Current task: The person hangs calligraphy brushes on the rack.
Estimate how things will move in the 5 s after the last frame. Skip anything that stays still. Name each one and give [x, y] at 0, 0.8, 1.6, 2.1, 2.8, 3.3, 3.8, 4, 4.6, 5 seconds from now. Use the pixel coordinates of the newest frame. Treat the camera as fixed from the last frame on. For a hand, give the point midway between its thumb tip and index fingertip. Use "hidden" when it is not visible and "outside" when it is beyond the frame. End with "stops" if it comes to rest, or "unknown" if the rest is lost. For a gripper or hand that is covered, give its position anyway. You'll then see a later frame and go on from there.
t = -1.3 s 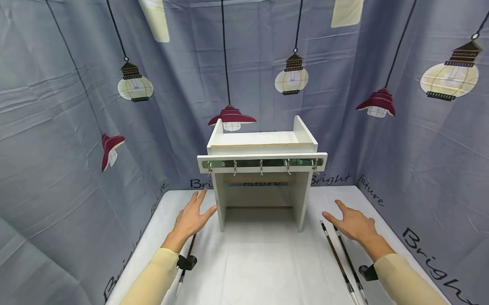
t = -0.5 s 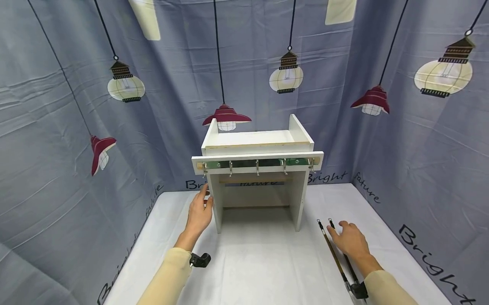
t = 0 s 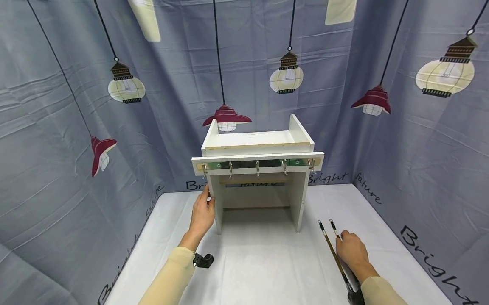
dark brown calligraphy brush: [346, 258] [348, 256] [344, 232] [338, 226] [303, 222] [294, 223] [292, 225] [290, 222] [283, 209] [284, 208]
right hand: [348, 237] [346, 237] [343, 206] [339, 197] [306, 200] [295, 204] [294, 205] [294, 205] [288, 199] [288, 201]

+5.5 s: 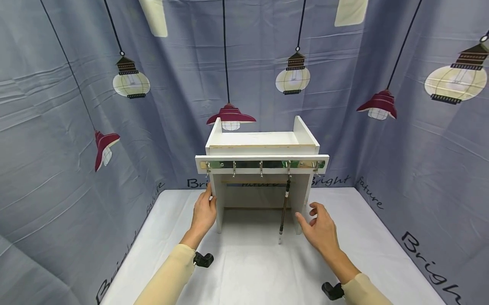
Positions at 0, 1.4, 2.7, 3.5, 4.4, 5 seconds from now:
brown calligraphy brush: [340, 260] [340, 260] [344, 259] [342, 248] [330, 229] [311, 227]
right hand: [310, 210] [340, 238] [342, 242] [343, 224] [334, 210] [314, 208]

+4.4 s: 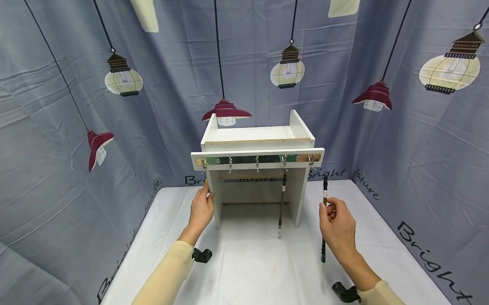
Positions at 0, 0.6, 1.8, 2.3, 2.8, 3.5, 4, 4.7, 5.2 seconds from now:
brown calligraphy brush: [324, 223] [305, 221] [267, 220] [266, 221] [265, 222] [259, 211] [256, 204] stops
right hand: [331, 204] [311, 202] [270, 201] [267, 202] [266, 201] [263, 198] [261, 195] [267, 193] [296, 196]

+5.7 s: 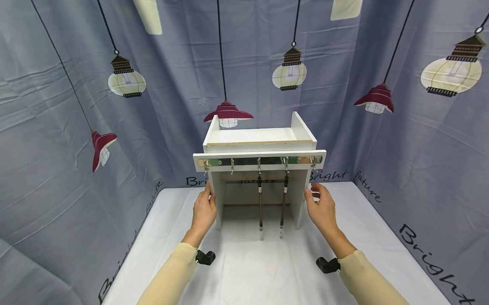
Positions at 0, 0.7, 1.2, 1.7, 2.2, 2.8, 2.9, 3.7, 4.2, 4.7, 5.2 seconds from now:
brown calligraphy brush: hidden hidden hidden [184, 254] [184, 254] [184, 254] [184, 254] [184, 253] [185, 247] [187, 230] [192, 222]
left hand: [218, 188] [218, 188] [212, 197] [195, 213] [194, 227] [195, 232] [195, 233] [197, 233] [194, 224] [194, 209] [195, 200]

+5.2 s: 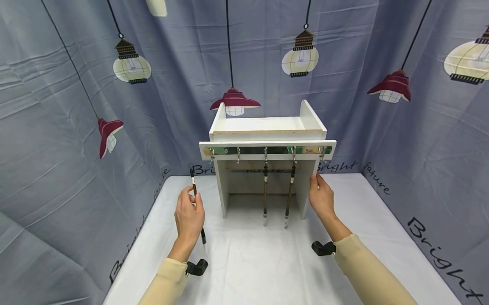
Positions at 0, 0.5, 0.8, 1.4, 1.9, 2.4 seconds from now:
brown calligraphy brush: [199, 212] [213, 212] [228, 213] [237, 213] [237, 213] [239, 206]
left hand: [201, 190] [219, 191] [234, 193] [244, 191] stops

